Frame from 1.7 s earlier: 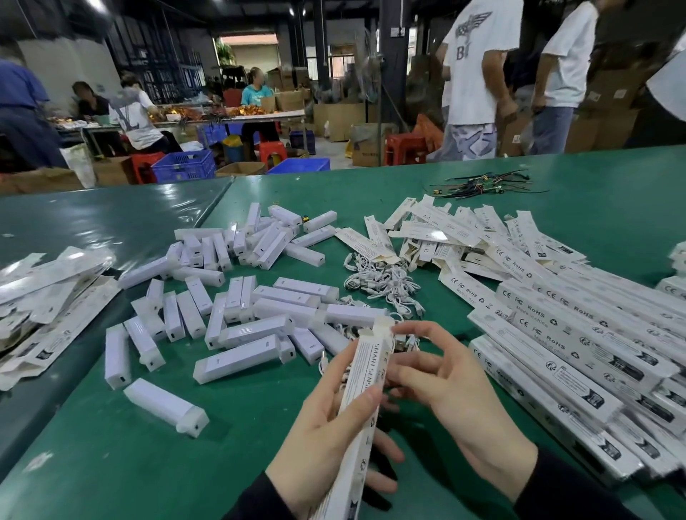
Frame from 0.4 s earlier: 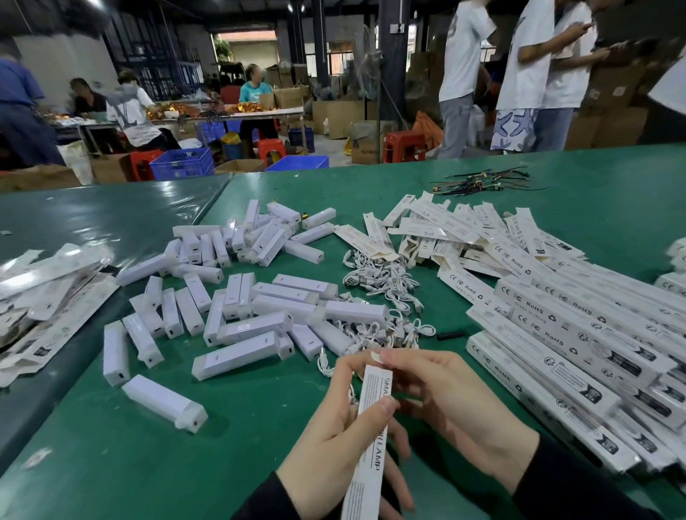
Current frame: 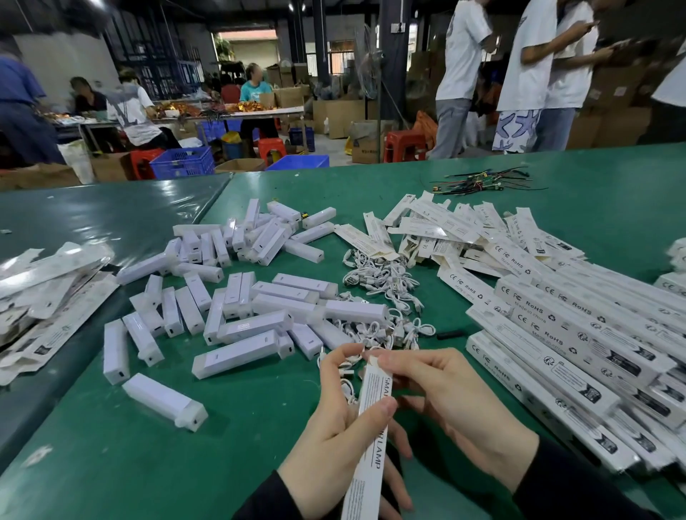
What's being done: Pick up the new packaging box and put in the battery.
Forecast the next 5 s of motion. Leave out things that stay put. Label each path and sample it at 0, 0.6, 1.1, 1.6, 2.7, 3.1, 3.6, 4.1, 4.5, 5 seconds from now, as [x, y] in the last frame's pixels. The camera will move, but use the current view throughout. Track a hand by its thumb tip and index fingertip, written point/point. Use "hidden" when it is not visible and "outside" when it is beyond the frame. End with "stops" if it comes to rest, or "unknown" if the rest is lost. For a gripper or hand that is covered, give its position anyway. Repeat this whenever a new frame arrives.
long white lamp box: [369, 450] [301, 456] [307, 367] [340, 392] [354, 416] [362, 440] [340, 405] [315, 388] [333, 391] [337, 391]
white bar-shaped battery lamp: [356, 311] [356, 311] [356, 311] [373, 320] [432, 298] [429, 328] hidden hidden hidden hidden
coiled white charging cable: hidden hidden hidden hidden [446, 366] [446, 366] [456, 359] [374, 360] [377, 386] [386, 384]
left hand: [391, 402]/[372, 357] [354, 361]/[397, 361] [300, 345]/[315, 344] [342, 361]/[356, 355] [376, 396]/[381, 373] [391, 418]/[398, 397] [367, 377]/[366, 361] [360, 386]/[326, 347] [388, 405]/[350, 348] [391, 407]/[364, 355]
right hand: [374, 358]/[358, 356] [364, 377]/[364, 375] [378, 349]/[388, 374] [384, 338]/[400, 348] [476, 275]/[468, 258] [447, 308]/[442, 298] [450, 355]/[428, 340] [385, 381]/[382, 368] [371, 393]/[374, 383] [382, 370]/[359, 381]

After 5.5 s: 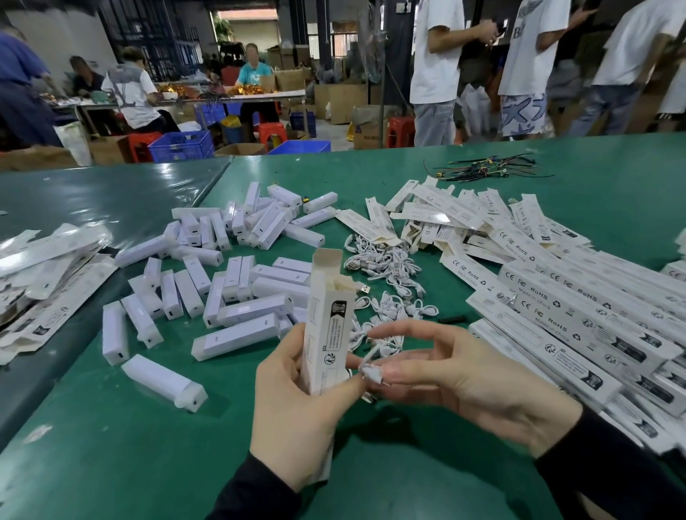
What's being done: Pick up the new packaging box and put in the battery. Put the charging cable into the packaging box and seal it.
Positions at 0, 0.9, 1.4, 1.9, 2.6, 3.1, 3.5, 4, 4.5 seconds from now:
long white lamp box: [326, 370] [311, 385] [310, 386] [315, 391] [354, 426] [369, 442] [365, 438] [365, 424] [366, 432]
coiled white charging cable: [371, 371] [368, 365] [362, 365] [367, 367] [411, 340] [414, 368] hidden hidden hidden
left hand: [379, 377]/[355, 333] [368, 387]/[345, 352] [370, 388]/[344, 351] [384, 395]/[348, 357] [408, 446]/[389, 408] [420, 480]/[405, 435] [422, 463]/[408, 418] [395, 379]/[387, 327] [384, 368]/[392, 350]
right hand: [376, 384]/[363, 340] [365, 389]/[357, 352] [369, 369]/[357, 358] [379, 369]/[366, 356] [416, 338]/[409, 335] [414, 376]/[416, 368] [399, 350]/[401, 349] [394, 352]/[391, 321] [384, 347]/[374, 331]

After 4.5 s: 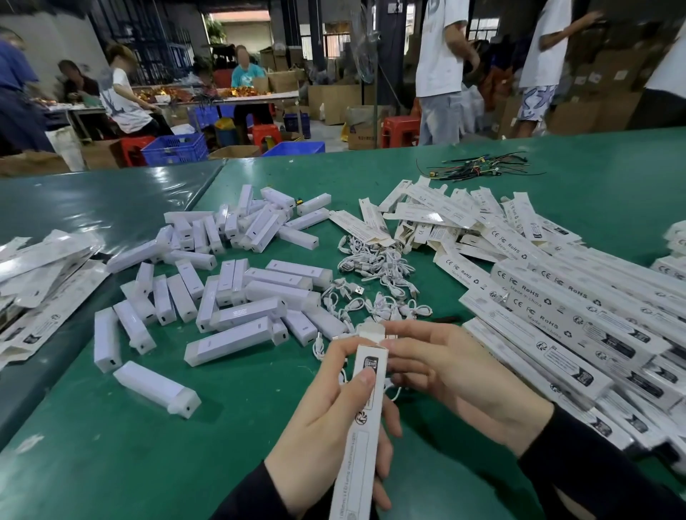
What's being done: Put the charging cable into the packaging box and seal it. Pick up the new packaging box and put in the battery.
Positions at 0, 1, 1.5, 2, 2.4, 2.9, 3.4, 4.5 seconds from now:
long white lamp box: [359, 434] [361, 441] [361, 444] [344, 447] [330, 452] [479, 340] [597, 252] [597, 252]
long white lamp box: [471, 274] [471, 274] [471, 274] [471, 274] [471, 274] [471, 274] [457, 264] [329, 400]
left hand: [375, 370]/[384, 351] [383, 378]/[368, 357] [379, 377]/[369, 353] [361, 365]/[356, 346] [343, 345]/[391, 345] [281, 330]/[322, 330] [285, 331]/[320, 335] [338, 349]/[345, 327]
right hand: [376, 348]/[367, 333] [376, 353]/[363, 350] [382, 357]/[365, 351] [372, 361]/[352, 356] [383, 409]/[377, 367] unknown

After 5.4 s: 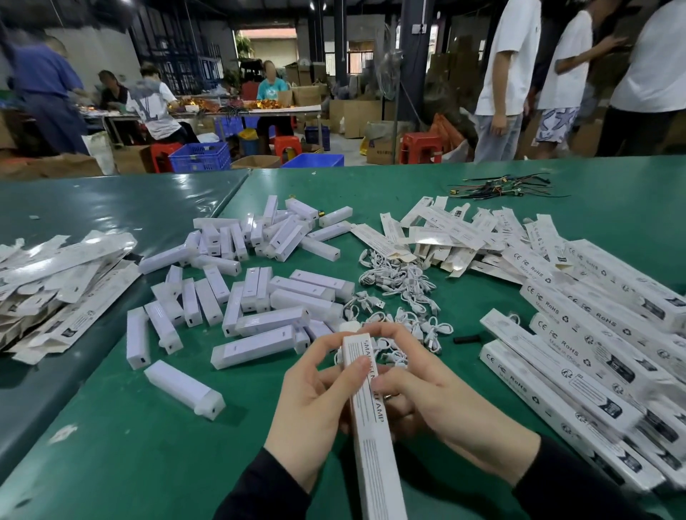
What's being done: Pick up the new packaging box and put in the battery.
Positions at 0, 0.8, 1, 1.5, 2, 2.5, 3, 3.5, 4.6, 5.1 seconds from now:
long white lamp box: [371, 429] [380, 448] [380, 452] [338, 445] [296, 349] [316, 363] [311, 367] [332, 379] [364, 419] [372, 433]
white bar-shaped battery lamp: [348, 334] [348, 334] [348, 334] [348, 334] [348, 334] [351, 340] [383, 343] [388, 360] [430, 293] [447, 306]
left hand: [374, 368]/[372, 344] [385, 382]/[377, 372] [390, 386]/[376, 366] [372, 368]/[375, 360] [318, 334]/[326, 333] [302, 324]/[341, 340] [317, 337]/[332, 353] [376, 373]/[359, 366] [404, 379]/[403, 401] [382, 366]/[414, 413]
right hand: [368, 387]/[351, 340] [384, 357]/[366, 361] [381, 357]/[365, 360] [380, 358]/[358, 361] [368, 348]/[375, 375] [349, 353]/[364, 360] [407, 302]/[401, 303] [403, 301]/[402, 330] [448, 283]/[448, 254] [460, 284]/[450, 254]

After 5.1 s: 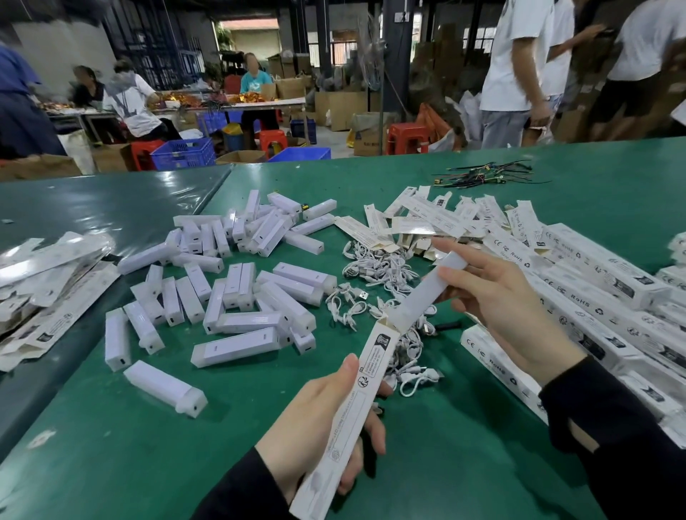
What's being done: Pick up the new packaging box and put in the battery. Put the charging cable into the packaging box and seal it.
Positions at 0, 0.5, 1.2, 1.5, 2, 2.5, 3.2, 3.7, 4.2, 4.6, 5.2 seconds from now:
long white lamp box: [348, 420] [348, 423] [304, 379] [313, 391] [312, 394] [306, 391] [342, 428] [347, 437] [344, 433] [347, 431] [349, 419]
white bar-shaped battery lamp: [426, 293] [412, 303] hidden hidden hidden hidden hidden hidden hidden hidden hidden
coiled white charging cable: [418, 378] [418, 378] [418, 378] [395, 365] [365, 366] [361, 352] [396, 335] [406, 343] [397, 335] [397, 340] hidden
left hand: [360, 354]/[394, 399] [365, 363]/[396, 414] [330, 340]/[338, 343] [361, 378]/[345, 363] [362, 394]/[349, 364] [350, 372]/[341, 360] [394, 439]/[386, 419] [400, 460]/[394, 433] [395, 451]/[392, 426] [399, 440]/[394, 421] [384, 380]/[366, 308]
right hand: [438, 271]/[427, 241] [415, 291]/[410, 260] [434, 381]/[426, 363] [410, 361]/[403, 355] [367, 361]/[355, 344] [362, 369]/[353, 331] [397, 327]/[379, 309] [414, 340]/[392, 327] [396, 336]/[389, 323] [389, 326]/[389, 336] [378, 333]/[370, 320]

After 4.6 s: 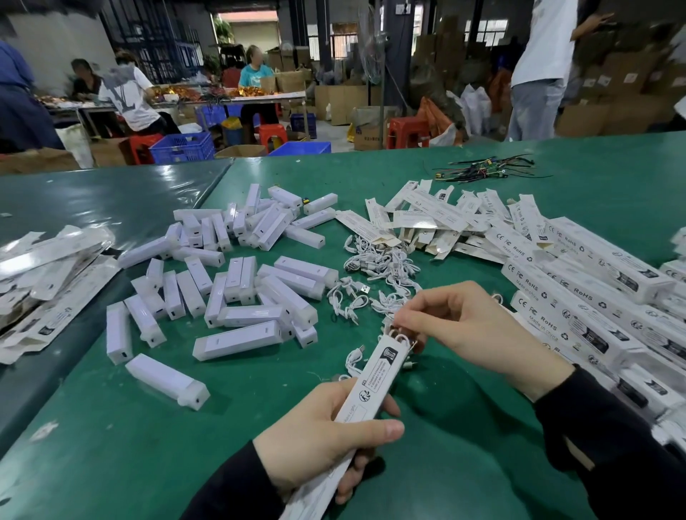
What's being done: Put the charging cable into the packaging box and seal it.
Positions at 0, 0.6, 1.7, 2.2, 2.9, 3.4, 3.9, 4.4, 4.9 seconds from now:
long white lamp box: [350, 423] [353, 412] [340, 425] [343, 423] [306, 388] [566, 272] [563, 270] hidden hidden
flattened white lamp box: [419, 220] [419, 220] [419, 220] [419, 220] [419, 220] [419, 220] [419, 220] [412, 220] [402, 228]
left hand: [402, 432]/[397, 414] [388, 373]/[369, 301] [362, 349]/[363, 341] [351, 351]/[347, 332] [269, 314]/[277, 309] [284, 316]/[277, 302] [278, 341]/[278, 328] [264, 338]/[264, 326] [283, 346]/[276, 330]
right hand: [392, 319]/[392, 330] [382, 327]/[373, 314] [365, 331]/[348, 320] [361, 331]/[347, 330] [295, 432]/[297, 341] [567, 282]/[563, 261] [387, 323]/[371, 304] [397, 235]/[402, 196] [418, 242]/[424, 213]

